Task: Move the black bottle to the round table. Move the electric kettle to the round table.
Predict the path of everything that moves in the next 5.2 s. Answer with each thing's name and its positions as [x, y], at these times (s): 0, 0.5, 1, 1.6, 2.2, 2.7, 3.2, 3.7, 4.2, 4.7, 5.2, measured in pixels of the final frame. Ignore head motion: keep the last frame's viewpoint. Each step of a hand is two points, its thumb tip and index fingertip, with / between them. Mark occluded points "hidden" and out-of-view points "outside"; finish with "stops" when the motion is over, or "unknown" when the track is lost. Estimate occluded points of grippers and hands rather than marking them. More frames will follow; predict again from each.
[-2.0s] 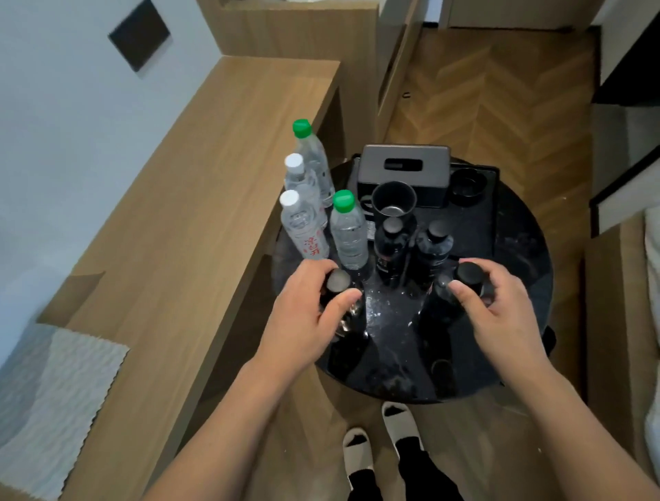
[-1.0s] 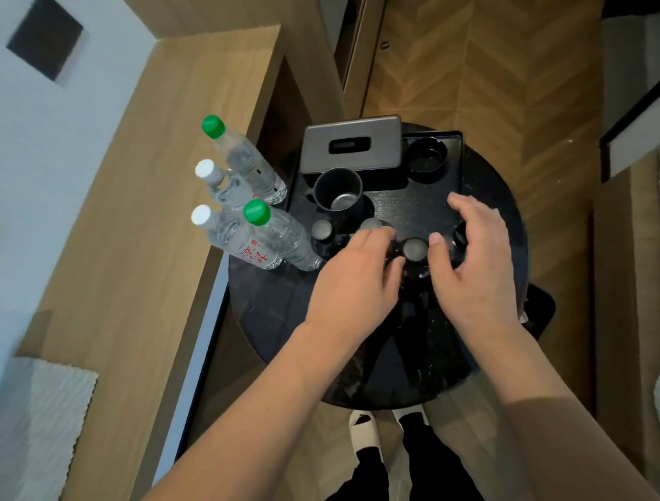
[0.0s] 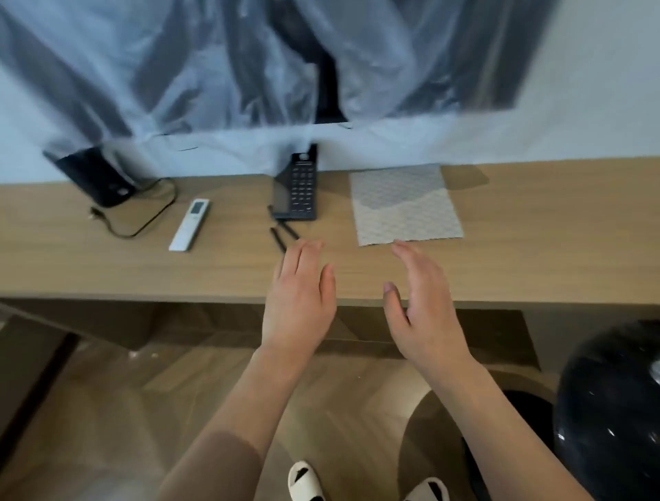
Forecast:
black electric kettle: [95, 176] [95, 176] [95, 176] [95, 176] [95, 176] [95, 171] [102, 173] [82, 168] [84, 181] [107, 193] [106, 193]
left hand: [325, 270]/[321, 248] [50, 308]/[41, 290] outside outside outside [74, 211]/[72, 211] [87, 212]/[85, 215] [45, 214]/[44, 215] [68, 201]/[66, 203] [105, 191]/[89, 190] [100, 193]/[82, 193]
right hand: [388, 284]/[392, 245] [128, 296]/[119, 263] [59, 227]/[54, 209] [11, 202]/[12, 186] [63, 173]/[82, 155] [63, 158]/[86, 154] [66, 162]/[91, 161] [40, 158]/[61, 152] [38, 163]/[52, 150] [63, 175]/[78, 171] [62, 172]/[80, 168]

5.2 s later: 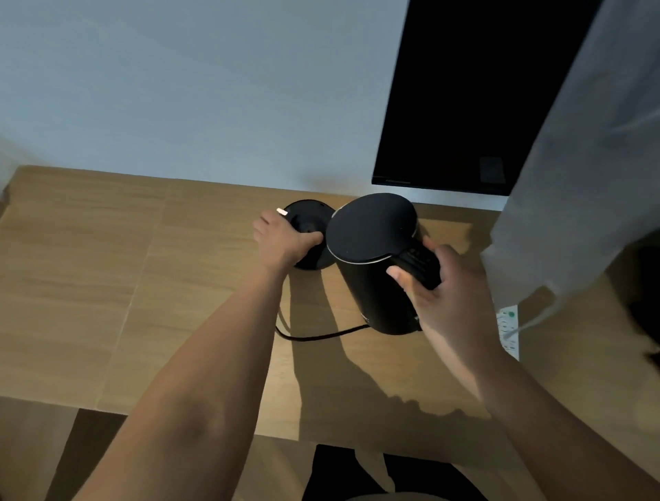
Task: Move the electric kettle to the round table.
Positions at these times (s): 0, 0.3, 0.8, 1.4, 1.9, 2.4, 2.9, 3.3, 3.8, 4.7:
black electric kettle: [379, 261] [354, 257] [332, 283] outside outside hidden hidden hidden hidden outside
round black kettle base with cord: [309, 234] [261, 254] [247, 315] [418, 408] outside outside outside outside outside outside
left hand: [320, 231]/[275, 219] [279, 259]/[230, 249] [256, 342]/[206, 299] [454, 475]/[436, 403] outside outside outside outside outside outside
right hand: [390, 268]/[406, 249] [374, 264]/[391, 232] [353, 333]/[390, 271] outside unknown

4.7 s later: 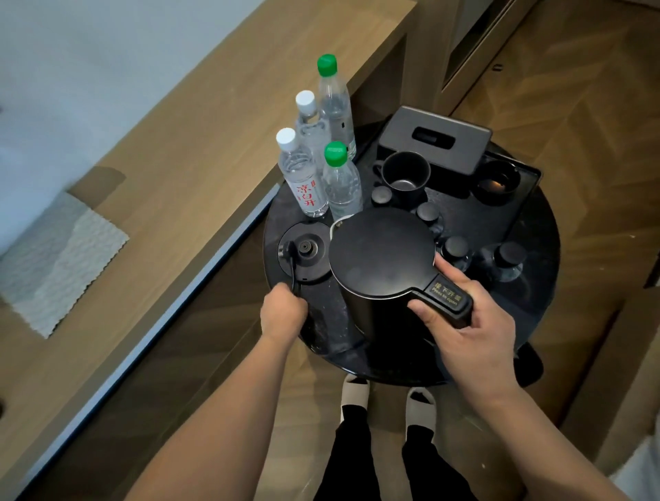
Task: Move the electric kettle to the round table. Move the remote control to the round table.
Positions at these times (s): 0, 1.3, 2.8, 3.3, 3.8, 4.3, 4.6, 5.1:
black electric kettle: [386, 277] [444, 314] hidden hidden hidden hidden hidden hidden
left hand: [294, 304]/[294, 302] [442, 308]/[426, 292] outside outside outside outside outside outside
right hand: [410, 300]/[434, 258] [517, 346]/[521, 307] outside outside outside outside outside outside

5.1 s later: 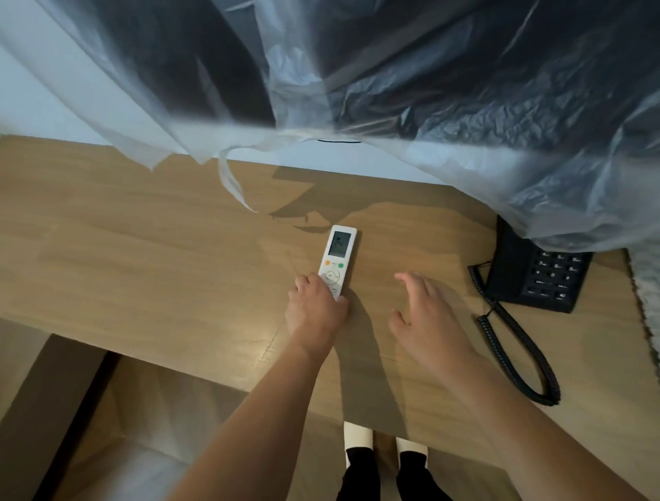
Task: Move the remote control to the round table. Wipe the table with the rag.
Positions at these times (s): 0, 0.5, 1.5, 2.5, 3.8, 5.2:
white remote control: [334, 267] [404, 297] outside hidden outside hidden
gray textured rag: [648, 294] [648, 294] [648, 294] [648, 294] [648, 294] outside
left hand: [338, 294]/[315, 284] [398, 334]/[374, 311] outside unknown
right hand: [393, 307]/[397, 269] [481, 338]/[496, 276] unknown

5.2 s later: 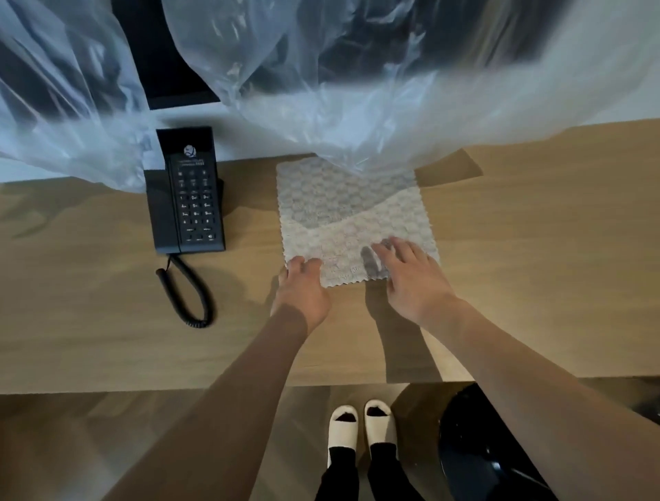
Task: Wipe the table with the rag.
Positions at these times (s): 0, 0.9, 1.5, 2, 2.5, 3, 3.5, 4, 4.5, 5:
gray textured rag: [354, 220] [319, 271] outside outside outside outside outside outside outside outside
left hand: [313, 289]/[319, 261] [256, 283]/[252, 291] outside outside outside outside outside outside outside outside
right hand: [395, 279]/[376, 239] [328, 231]/[324, 241] outside outside outside outside outside outside outside outside

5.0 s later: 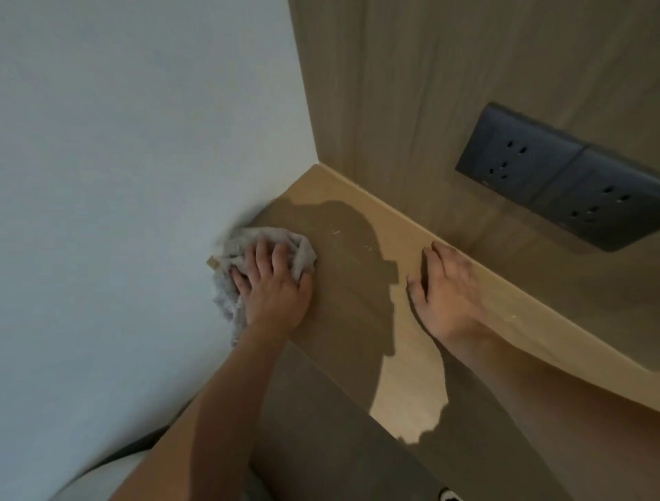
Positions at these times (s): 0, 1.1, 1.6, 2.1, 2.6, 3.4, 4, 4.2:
gray textured rag: [264, 271] [307, 221] [326, 311] [300, 202] [292, 204] [265, 231] [316, 199] [351, 253]
left hand: [306, 269]/[282, 246] [319, 188]/[321, 179] [362, 305]/[358, 275] [326, 187]/[316, 180] [313, 192]/[303, 179] [290, 207]/[279, 209] [349, 185]/[342, 183] [373, 239]/[375, 245]
right hand: [412, 275]/[427, 249] [418, 271]/[426, 251] [423, 272]/[429, 253] stops

